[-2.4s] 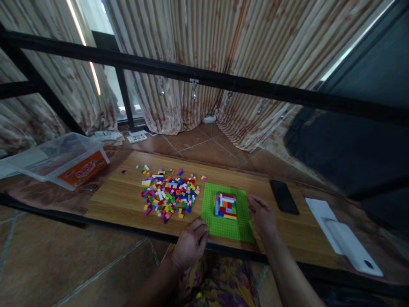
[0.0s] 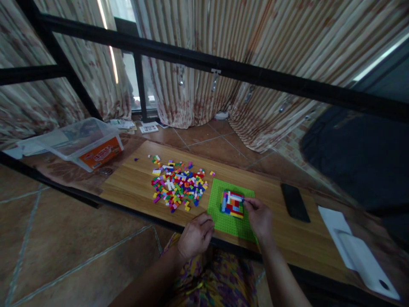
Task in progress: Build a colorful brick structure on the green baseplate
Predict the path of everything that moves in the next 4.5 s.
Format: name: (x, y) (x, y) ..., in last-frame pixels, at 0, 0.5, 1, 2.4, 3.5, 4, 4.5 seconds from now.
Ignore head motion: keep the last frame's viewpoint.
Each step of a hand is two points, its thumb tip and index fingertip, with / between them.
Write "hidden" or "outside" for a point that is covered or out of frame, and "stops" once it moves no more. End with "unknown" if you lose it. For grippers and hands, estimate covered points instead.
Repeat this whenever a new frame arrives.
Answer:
dark blue brick: hidden hidden hidden hidden (196, 184) (241, 209) (232, 200)
right hand: (245, 201)/(243, 200) (244, 201)/(242, 201) (242, 200)/(242, 199) (194, 177)/(187, 176) (196, 187)/(193, 185) (243, 212)/(240, 207) (235, 200)/(232, 198)

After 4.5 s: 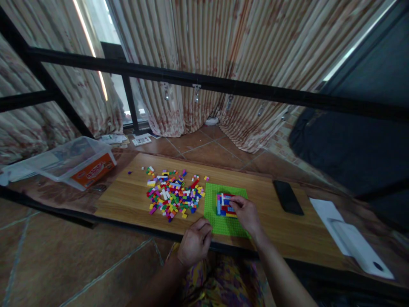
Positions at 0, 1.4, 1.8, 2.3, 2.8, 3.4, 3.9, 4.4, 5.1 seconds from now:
white brick: hidden hidden hidden hidden hidden hidden hidden (167, 194) (180, 188)
right hand: (230, 202)/(227, 201) (228, 198)/(228, 203) (240, 204)/(239, 205) (199, 202)/(196, 200) (188, 196)/(187, 195) (195, 195)/(193, 194) (168, 196)/(163, 192) (165, 200)/(164, 194) (178, 189)/(181, 191)

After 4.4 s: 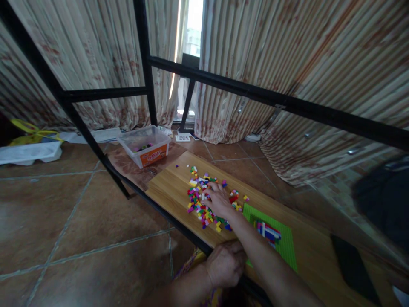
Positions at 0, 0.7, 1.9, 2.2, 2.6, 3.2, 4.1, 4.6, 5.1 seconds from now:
white brick: (205, 197) (226, 198) (276, 243) stops
right hand: (202, 201)/(202, 195) (224, 198)/(225, 200) (278, 236)/(274, 237) (278, 236)/(276, 235) (276, 234)/(276, 233) (283, 239)/(279, 235) (277, 243)/(276, 240) (283, 244)/(277, 242) (277, 243)/(275, 240)

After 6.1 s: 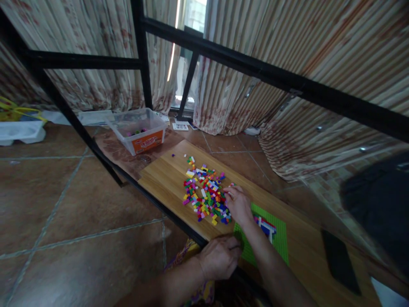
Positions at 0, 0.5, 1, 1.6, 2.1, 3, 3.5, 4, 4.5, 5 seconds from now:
long light blue brick: hidden hidden hidden (236, 210) (239, 242) (226, 230) (226, 228) (238, 231) (287, 248) (276, 239)
left hand: (238, 259)/(237, 261) (238, 259)/(237, 261) (236, 260)/(237, 260) (236, 232)/(238, 231) (240, 245)/(237, 249) (229, 230)/(220, 233) (229, 231)/(222, 232) (240, 239)/(237, 231) (240, 247)/(243, 240) (242, 249)/(245, 248)
right hand: (226, 194)/(222, 192) (226, 196)/(221, 196) (215, 188)/(213, 183) (241, 213)/(232, 217) (239, 235)/(232, 235) (231, 200)/(227, 207) (238, 199)/(232, 199) (235, 230)/(229, 225) (285, 243)/(277, 237) (275, 236)/(271, 232)

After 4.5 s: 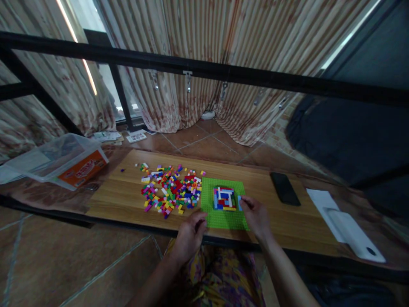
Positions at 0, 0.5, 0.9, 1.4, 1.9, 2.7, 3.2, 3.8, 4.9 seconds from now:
long red brick: hidden hidden hidden hidden hidden hidden (179, 191) (196, 203) (241, 201)
left hand: (206, 223)/(209, 216) (207, 224)/(211, 221) (207, 224)/(211, 221) (206, 224)/(212, 221) (206, 226)/(211, 221) (204, 230)/(211, 229) (205, 231)/(213, 226) (193, 214)/(197, 218) (203, 217)/(200, 220)
right hand: (239, 200)/(236, 198) (233, 198)/(233, 197) (233, 197)/(232, 197) (232, 197)/(231, 199) (232, 201)/(232, 200) (202, 196)/(201, 193) (182, 191)/(176, 190) (196, 207)/(196, 205) (242, 203)/(241, 205)

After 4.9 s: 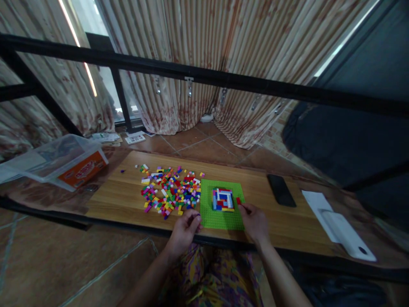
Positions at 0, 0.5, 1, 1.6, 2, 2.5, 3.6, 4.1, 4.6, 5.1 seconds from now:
red brick: hidden hidden hidden hidden hidden (175, 177) (225, 199) stops
left hand: (202, 217)/(200, 220) (203, 218)/(200, 222) (202, 218)/(201, 223) (184, 204)/(185, 205) (173, 196)/(174, 195) (176, 187)/(179, 185) (223, 203)/(227, 201) (222, 202)/(224, 200) stops
right hand: (240, 204)/(239, 206) (236, 200)/(232, 204) (233, 200)/(233, 203) (249, 206)/(249, 208) (250, 212)/(249, 211) stops

